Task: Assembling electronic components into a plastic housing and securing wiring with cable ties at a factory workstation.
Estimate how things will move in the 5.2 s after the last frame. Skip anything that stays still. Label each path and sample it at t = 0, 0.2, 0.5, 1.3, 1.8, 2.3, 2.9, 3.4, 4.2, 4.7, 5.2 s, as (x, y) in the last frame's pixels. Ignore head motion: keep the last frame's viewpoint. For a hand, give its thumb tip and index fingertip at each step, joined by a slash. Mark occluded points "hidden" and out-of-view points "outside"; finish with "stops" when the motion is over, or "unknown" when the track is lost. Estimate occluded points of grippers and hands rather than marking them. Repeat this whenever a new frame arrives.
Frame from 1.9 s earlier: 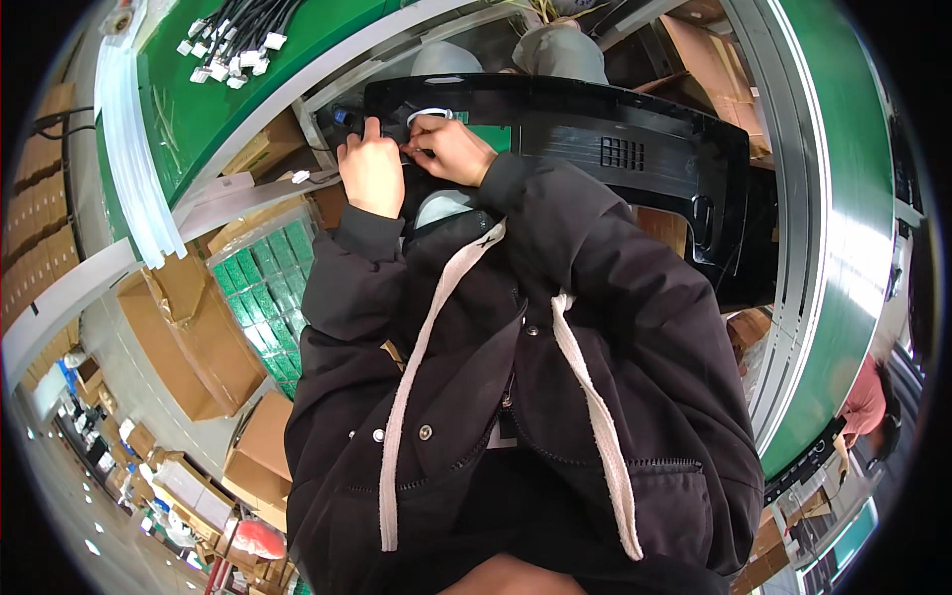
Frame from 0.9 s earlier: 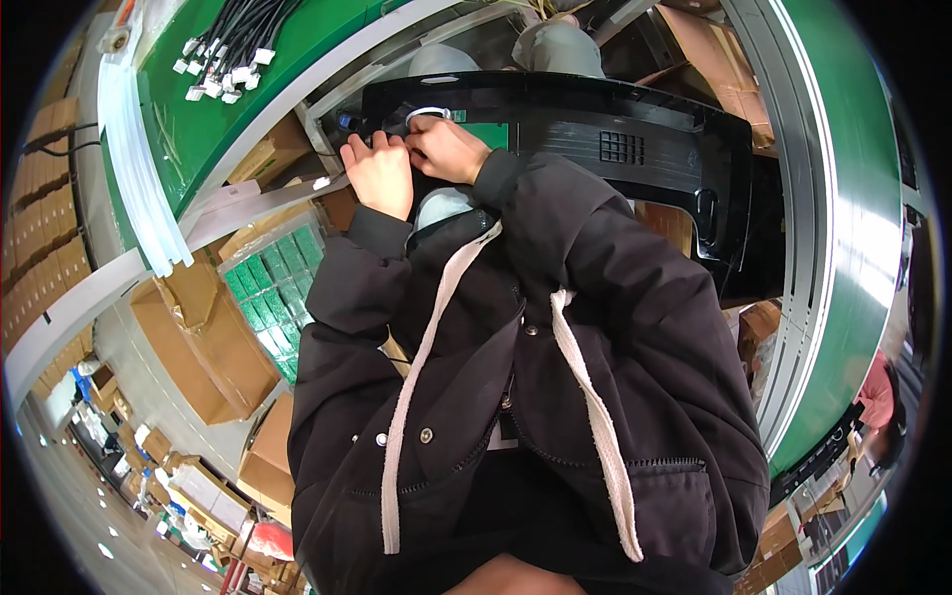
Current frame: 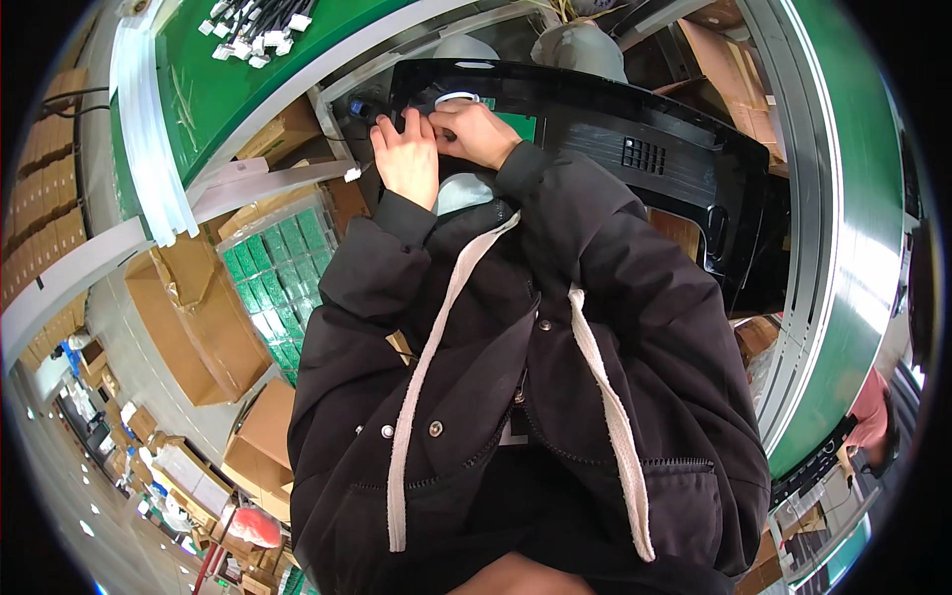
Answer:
long yellow tape backing strip: hidden hidden hidden outside hidden hidden (423, 18) (431, 97) (478, 118) (513, 73) outside
left hand: (419, 138)/(412, 134) (418, 141)/(411, 132) (418, 146)/(410, 127) (427, 154)/(420, 131) (484, 137)/(484, 114) (402, 153)/(401, 136) (469, 21)/outside (442, 97)/(460, 33) (479, 120)/(484, 34) (500, 125)/(518, 63) outside

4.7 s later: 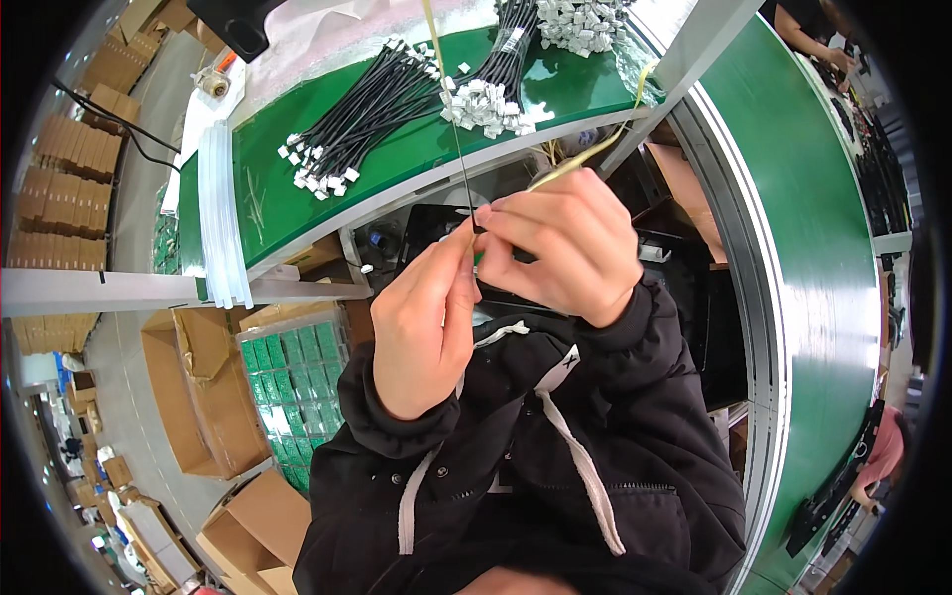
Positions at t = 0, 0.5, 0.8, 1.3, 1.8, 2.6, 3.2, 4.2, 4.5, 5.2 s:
black plastic housing with circuit board: (553, 283) (553, 283) (553, 283) (553, 283) (553, 283) (553, 283) (553, 283) (553, 283) (553, 283) (562, 260)
long yellow tape backing strip: (474, 231) (522, 143) (508, 130) (495, 125) (500, 133) (503, 152) (495, 185) (507, 173) stops
short black tape piece: hidden hidden (559, 172) (541, 166) (519, 159) (532, 152) (609, 164) (505, 246) (494, 248) (443, 243)
left hand: (459, 262)/(468, 229) (530, 160)/(557, 151) (506, 134)/(537, 142) (491, 131)/(524, 140) (487, 136)/(522, 146) (529, 150)/(522, 145) (499, 182)/(490, 175) (490, 260)/(488, 252) (476, 266)/(477, 255) (460, 271)/(443, 246)
right hand: (506, 219)/(495, 209) (571, 210)/(573, 193) (589, 199)/(587, 181) (548, 179)/(561, 161) (534, 166)/(540, 152) (540, 125)/(527, 138) (628, 158)/(601, 142) (522, 248)/(516, 238) (508, 250)/(508, 245) (467, 256)/(441, 222)

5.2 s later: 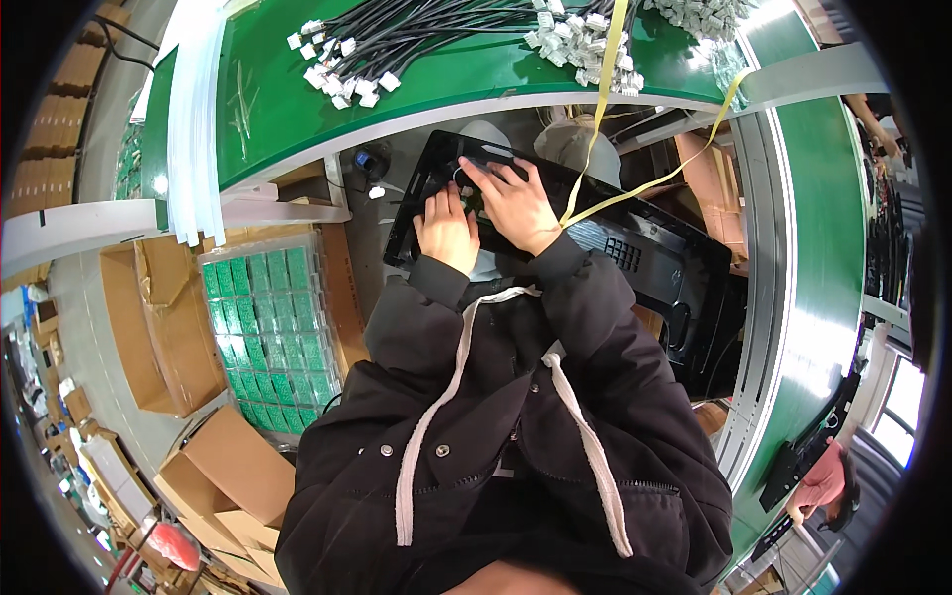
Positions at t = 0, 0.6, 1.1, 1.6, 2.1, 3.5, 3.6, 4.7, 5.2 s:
black plastic housing with circuit board: (583, 226) (581, 225) (586, 219) (586, 216) (586, 216) (587, 221) (587, 223) (565, 258) (488, 349)
left hand: (470, 215)/(456, 184) (475, 205)/(465, 180) (478, 206)/(466, 185) (480, 207)/(472, 186) (485, 204)/(477, 182) (484, 205)/(475, 183) (483, 205)/(476, 186) (459, 288)/(467, 253) (288, 469)/(292, 450)
right hand: (483, 201)/(466, 159) (484, 195)/(471, 156) (481, 169)/(476, 168) (481, 165)/(477, 166) (480, 164)/(478, 164) (479, 161)/(479, 139) (479, 163)/(479, 139) (501, 191)/(514, 179) (348, 304)/(372, 284)

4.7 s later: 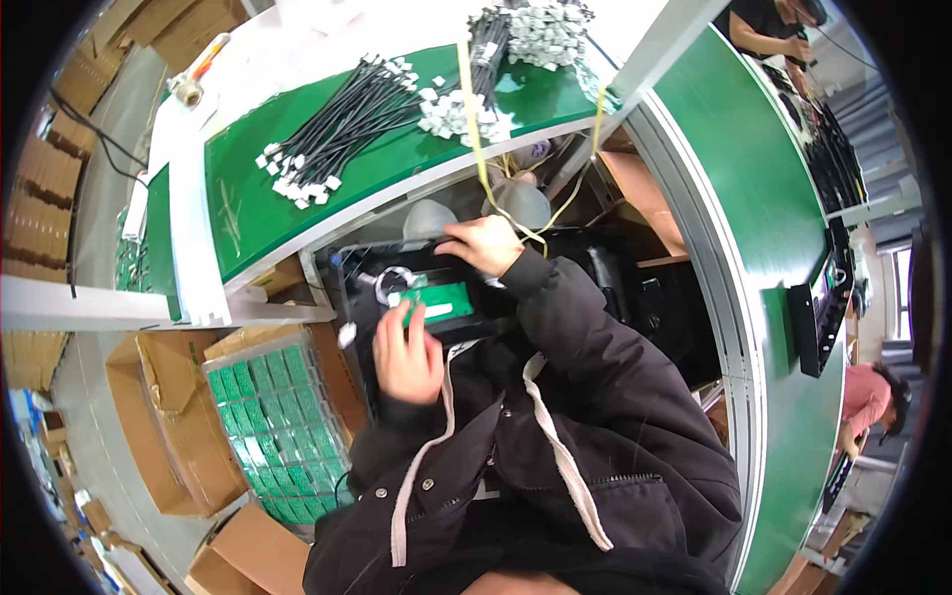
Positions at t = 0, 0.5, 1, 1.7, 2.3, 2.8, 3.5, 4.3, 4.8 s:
black plastic housing with circuit board: (506, 290) (429, 353) (369, 414) (779, 173) (723, 136) (714, 143) (762, 101) (762, 101) hidden
long yellow tape backing strip: (480, 164) (480, 164) (480, 164) (480, 164) (480, 164) (480, 164) (467, 119) (492, 196) (484, 221)
left hand: (424, 338)/(421, 306) (296, 494)/(296, 474) outside (660, 331)/(654, 257) (624, 259)/(630, 223) (427, 117)/(424, 104) (468, 114)/(500, 98) (483, 229)/(478, 209) (490, 249)/(497, 228)
right hand: (442, 253)/(451, 241) (326, 347)/(341, 329) (261, 519)/(232, 509) unknown

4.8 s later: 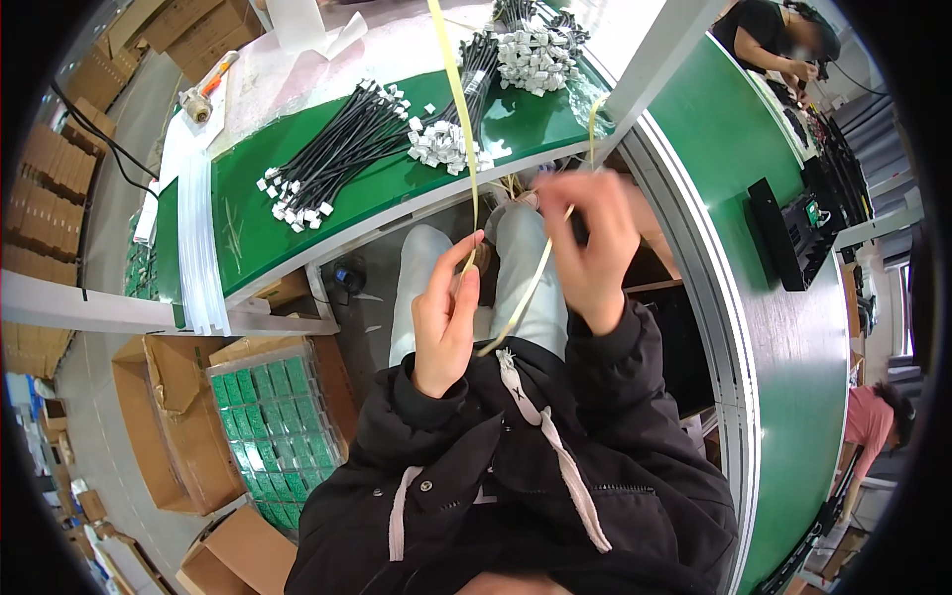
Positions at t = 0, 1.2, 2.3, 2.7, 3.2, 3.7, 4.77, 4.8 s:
black plastic housing with circuit board: (799, 231) (799, 231) (799, 231) (799, 231) (758, 162) (768, 167) (566, 269) (549, 296)
long yellow tape backing strip: (474, 245) (553, 215) (530, 215) (546, 239) (434, 179) (413, 182) (444, 216) (444, 216)
short black tape piece: hidden (566, 243) (541, 230) hidden hidden hidden hidden hidden
left hand: (474, 275)/(483, 254) (533, 207)/(562, 228) (529, 227)/(536, 220) (556, 237)/(547, 235) (437, 188)/(439, 180) (416, 188)/(409, 168) (548, 349)/(563, 289) (528, 372)/(549, 320)
right hand: (527, 207)/(537, 184) (597, 245)/(591, 237) (553, 234)/(558, 224) (527, 228)/(514, 226) (807, 172)/(796, 181) (789, 178)/(796, 180) (713, 335)/(727, 273) (700, 335)/(709, 272)

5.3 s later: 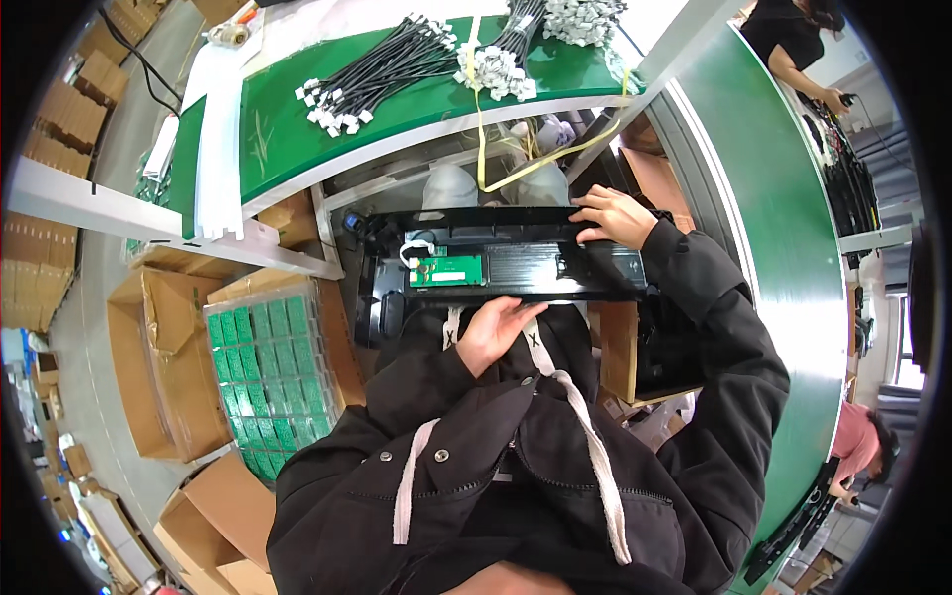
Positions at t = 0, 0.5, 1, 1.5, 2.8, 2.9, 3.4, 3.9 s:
black plastic housing with circuit board: (518, 268) (507, 250) (507, 250) (507, 250) (516, 250) stops
short black tape piece: hidden (531, 252) (493, 250) (474, 244) (412, 232) hidden hidden hidden
left hand: (511, 301)/(521, 297) (490, 271)/(501, 263) (485, 269)/(483, 265) (475, 265)/(471, 259) (432, 265)/(420, 238) stops
right hand: (583, 245)/(577, 218) (528, 248)/(476, 214) (515, 213)/(513, 174) (482, 248)/(482, 240) (437, 240)/(411, 213) (436, 244)/(411, 218) (420, 230)/(421, 227) (424, 226)/(422, 223)

